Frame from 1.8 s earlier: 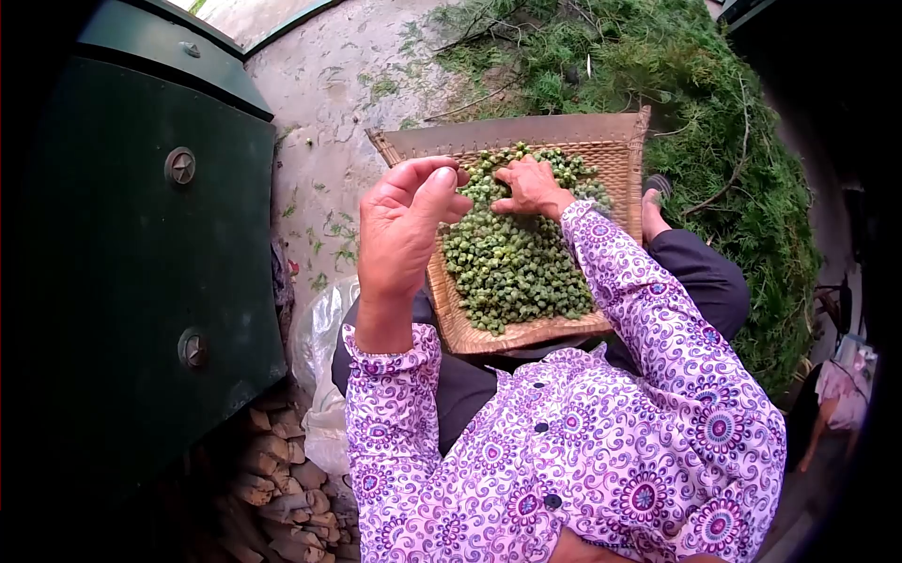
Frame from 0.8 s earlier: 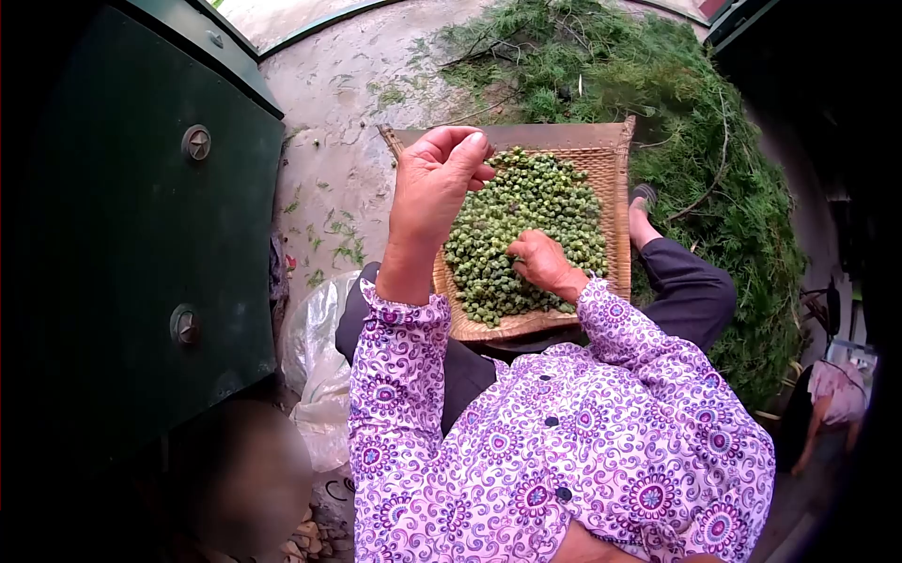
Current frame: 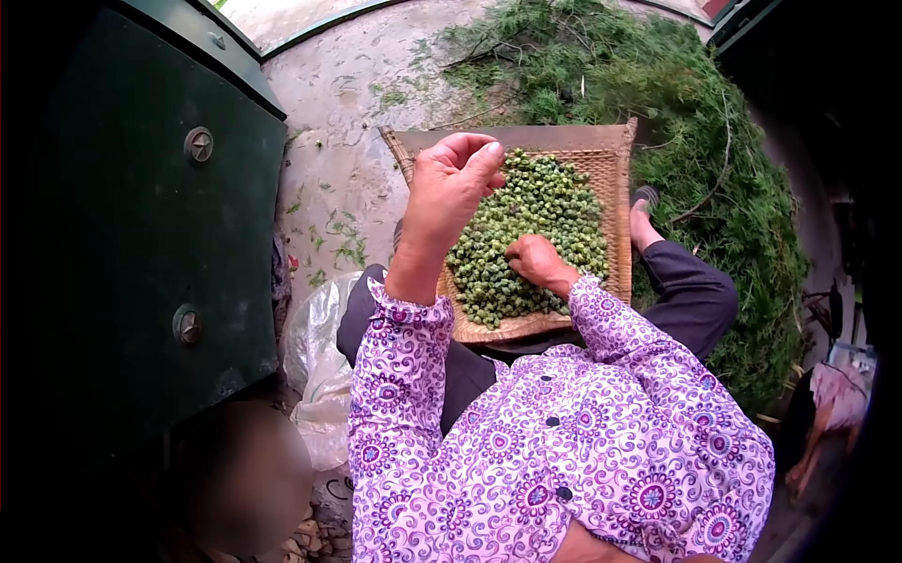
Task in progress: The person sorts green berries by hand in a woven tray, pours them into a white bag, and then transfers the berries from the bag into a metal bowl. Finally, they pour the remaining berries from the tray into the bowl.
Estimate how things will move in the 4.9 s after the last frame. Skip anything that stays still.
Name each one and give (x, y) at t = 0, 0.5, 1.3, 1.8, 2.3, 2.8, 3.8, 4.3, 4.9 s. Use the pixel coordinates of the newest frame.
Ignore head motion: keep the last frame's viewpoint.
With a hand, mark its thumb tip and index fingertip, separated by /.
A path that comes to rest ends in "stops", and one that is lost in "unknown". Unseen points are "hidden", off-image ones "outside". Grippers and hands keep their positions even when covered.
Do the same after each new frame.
left hand: (497, 145)/(503, 147) (502, 150)/(505, 150) (509, 156)/(511, 157) (513, 160)/(514, 159) (521, 174)/(516, 171) (560, 209)/(551, 189) (548, 189)/(541, 177) (539, 175)/(532, 166) (540, 176)/(531, 167)
right hand: (515, 262)/(508, 255) (526, 256)/(526, 255) (528, 262)/(529, 262) (513, 267)/(514, 268) (540, 248)/(539, 249) (696, 193)/(691, 190) (566, 277)/(569, 277) (601, 253)/(600, 254) (607, 256)/(609, 263)

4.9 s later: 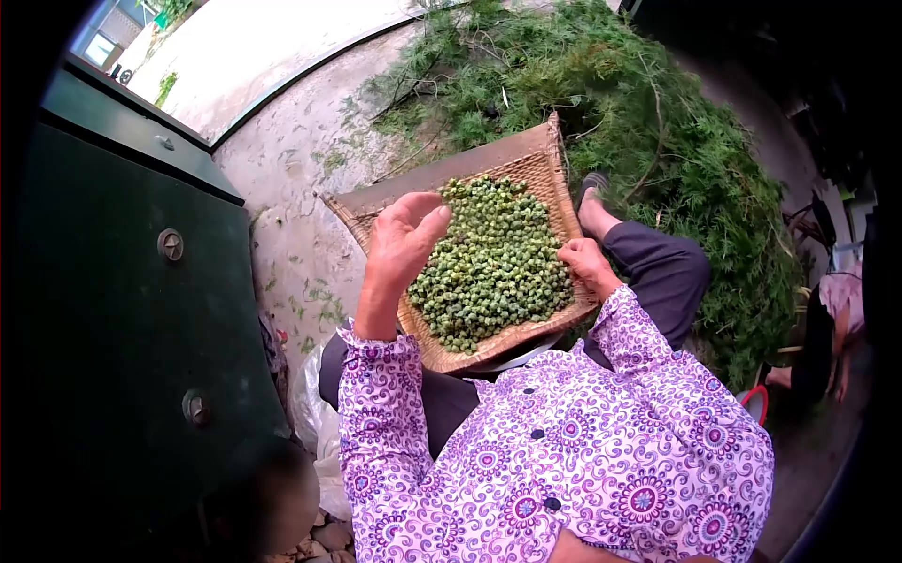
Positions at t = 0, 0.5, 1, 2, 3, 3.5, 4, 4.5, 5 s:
white woven plastic bag: (318, 429) (318, 429) (318, 429) (318, 429) (318, 429) (318, 429) (359, 423) (370, 427) (364, 409)
left hand: (445, 207)/(440, 200) (517, 264)/(514, 241) (504, 264)/(503, 255) (497, 316)/(501, 297) (529, 285)/(528, 274) (379, 416)/(347, 404) (392, 469)/(383, 469) (383, 502)/(380, 526) (354, 471)/(346, 461)
right hand: (558, 255)/(563, 260) (527, 253)/(526, 257) (513, 260)/(511, 264) (471, 219)/(466, 220) (545, 254)/(543, 256) (615, 205)/(608, 207) (595, 207)/(588, 210) (582, 223)/(575, 224) (514, 251)/(508, 258)

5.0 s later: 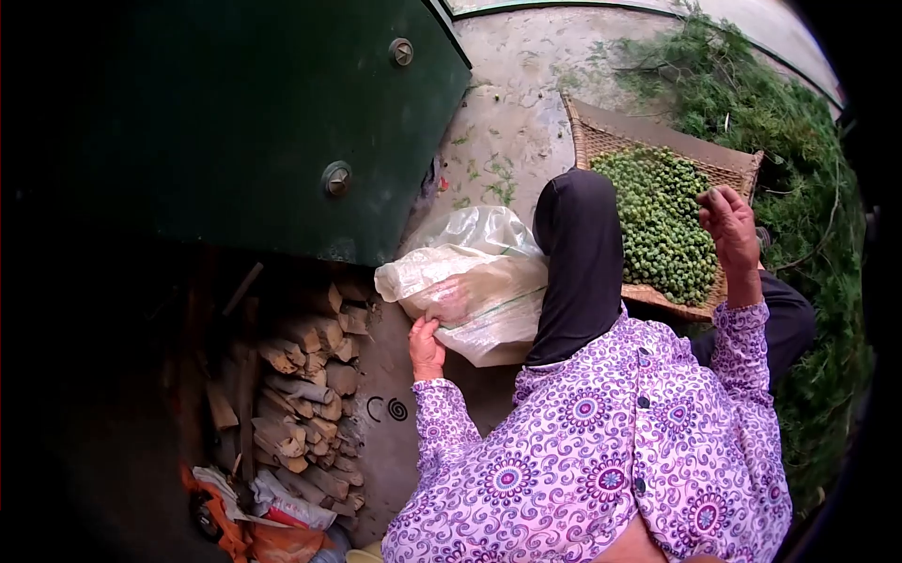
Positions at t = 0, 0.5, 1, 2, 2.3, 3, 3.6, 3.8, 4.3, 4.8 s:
white woven plastic bag: (469, 289) (466, 305) (464, 303) (455, 304) (407, 257) (459, 255) (444, 255) (443, 254) (439, 259) (445, 237)
left hand: (434, 321)/(434, 308) (448, 374)/(449, 356) (459, 347)/(450, 340) (400, 327)/(406, 308) (291, 286)/(308, 258) (376, 272)/(349, 257) (410, 268)/(415, 236) (411, 268)/(413, 232) (413, 213)/(396, 197) (478, 217)/(468, 201)
right hand: (716, 191)/(708, 195) (486, 334)/(465, 313) (491, 307)/(475, 281) (480, 274)/(486, 264) (430, 156)/(420, 163) (477, 161)/(484, 148) (506, 199)/(478, 163) (479, 187)/(462, 165) (492, 241)/(487, 233) (482, 148)/(478, 117)

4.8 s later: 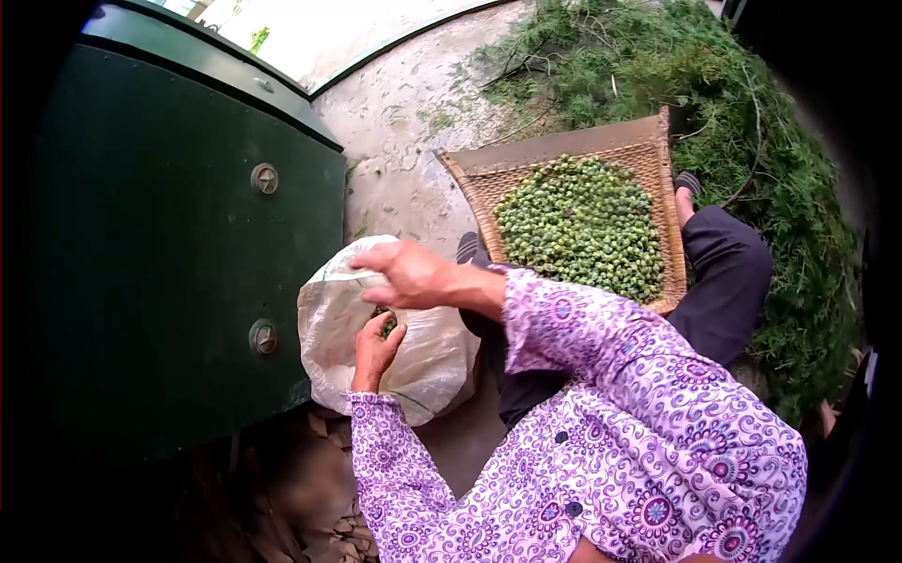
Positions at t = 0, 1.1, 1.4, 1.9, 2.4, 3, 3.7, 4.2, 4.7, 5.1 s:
woven wicker tray: (575, 218) (578, 227) (578, 223) (570, 172) (474, 269) (465, 268) (461, 301) (464, 298) (424, 335) (413, 351)
white woven plastic bag: (388, 335) (370, 342) (370, 342) (370, 342) (370, 342) (370, 361) (367, 391) (370, 388) (361, 402) (356, 405)
pile of green berries: (579, 231) (581, 239) (587, 233) (585, 185) (499, 291) (494, 299) (483, 329) (486, 323) (452, 349) (451, 365)
left hand: (403, 329)/(388, 314) (511, 238)/(506, 233) (517, 261)/(512, 253) (498, 313)/(494, 308) (438, 389)/(438, 387) (374, 407)/(371, 404) (336, 465)/(336, 445) (332, 445)/(338, 418) (323, 454)/(325, 430) (321, 454)/(324, 430)
right hand: (369, 298)/(354, 262) (637, 315)/(636, 304) (657, 301)/(660, 286) (733, 262)/(724, 240) (640, 317)/(645, 321) (628, 313)/(635, 314) (595, 355)/(588, 348) (594, 361)/(583, 343) (526, 391)/(504, 366) (509, 405)/(481, 376)

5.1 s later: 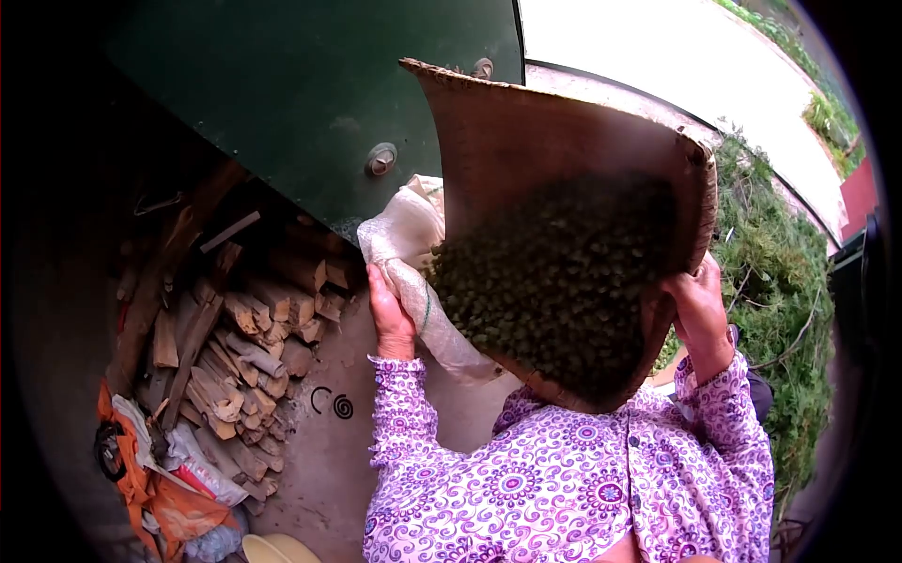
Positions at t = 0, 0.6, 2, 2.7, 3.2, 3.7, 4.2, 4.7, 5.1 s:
woven wicker tray: (564, 236) (543, 248) (563, 217) (612, 212) (665, 221) (779, 282) (783, 375) (783, 362) (783, 362)
white woven plastic bag: (411, 270) (426, 300) (451, 291) (463, 288) (477, 292) (466, 274) (464, 271) (478, 272) (464, 272)
pile of green berries: (557, 281) (535, 304) (501, 295) (478, 283) stops
left hand: (369, 268)/(394, 251) (395, 308)/(423, 294) (405, 299)/(432, 288) (410, 297)/(438, 276) (407, 294)/(435, 273) (369, 280)/(380, 261) (356, 273)/(375, 253) (414, 278)/(395, 259) (420, 293)/(387, 270)
right hand: (667, 279)/(663, 248) (640, 256)/(634, 223) (621, 179)/(615, 160) (701, 174)/(693, 164) (784, 218)/(781, 213) (821, 365)/(818, 361) (770, 450)/(781, 440) (704, 258)/(707, 228) (533, 282)/(534, 273)

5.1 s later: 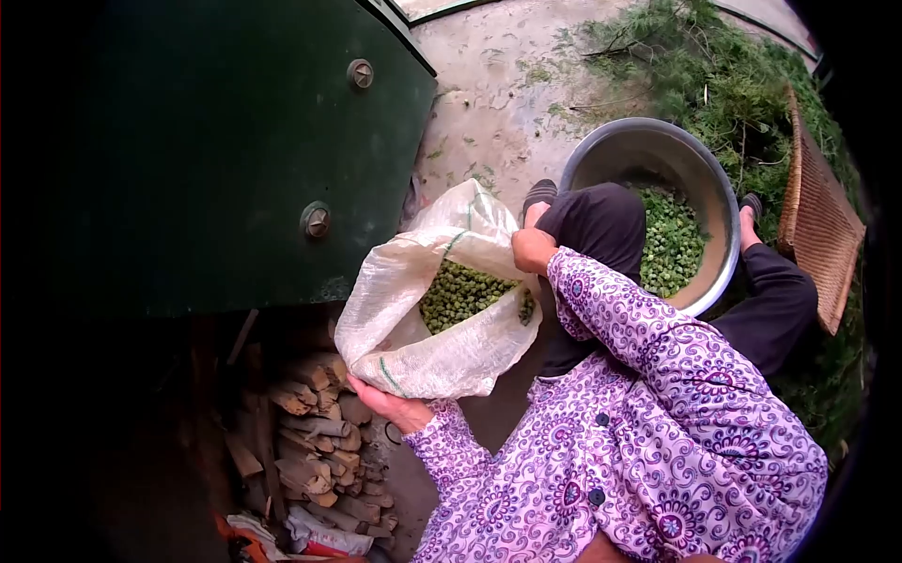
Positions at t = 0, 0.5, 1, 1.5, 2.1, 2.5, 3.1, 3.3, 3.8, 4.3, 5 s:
white woven plastic bag: (440, 296) (434, 289) (455, 273) (417, 343) (452, 343) (392, 353) stops
large metal bowl: (650, 220) (650, 220) (650, 220) (650, 220) (650, 220) (651, 222) (644, 187) (630, 106) (414, 174) (442, 355) (433, 382)
left hand: (385, 377)/(358, 349) (339, 380)/(345, 348) (455, 284)/(449, 269) (269, 431)/(273, 389) (391, 301)/(362, 300) (579, 207)/(555, 198) (531, 172)/(530, 185) (454, 80)/(449, 95) (199, 241)/(216, 236) (323, 432)/(333, 431) (382, 467)/(383, 467)
right hand: (518, 261)/(516, 249) (482, 209)/(473, 216) (483, 300)/(483, 289) (745, 206)/(734, 200) (733, 226)/(728, 224) (729, 219)/(734, 226) (749, 181)/(738, 182) (776, 121)/(755, 125) (711, 87)/(636, 83) (554, 284)/(557, 285) (416, 265)/(450, 265)

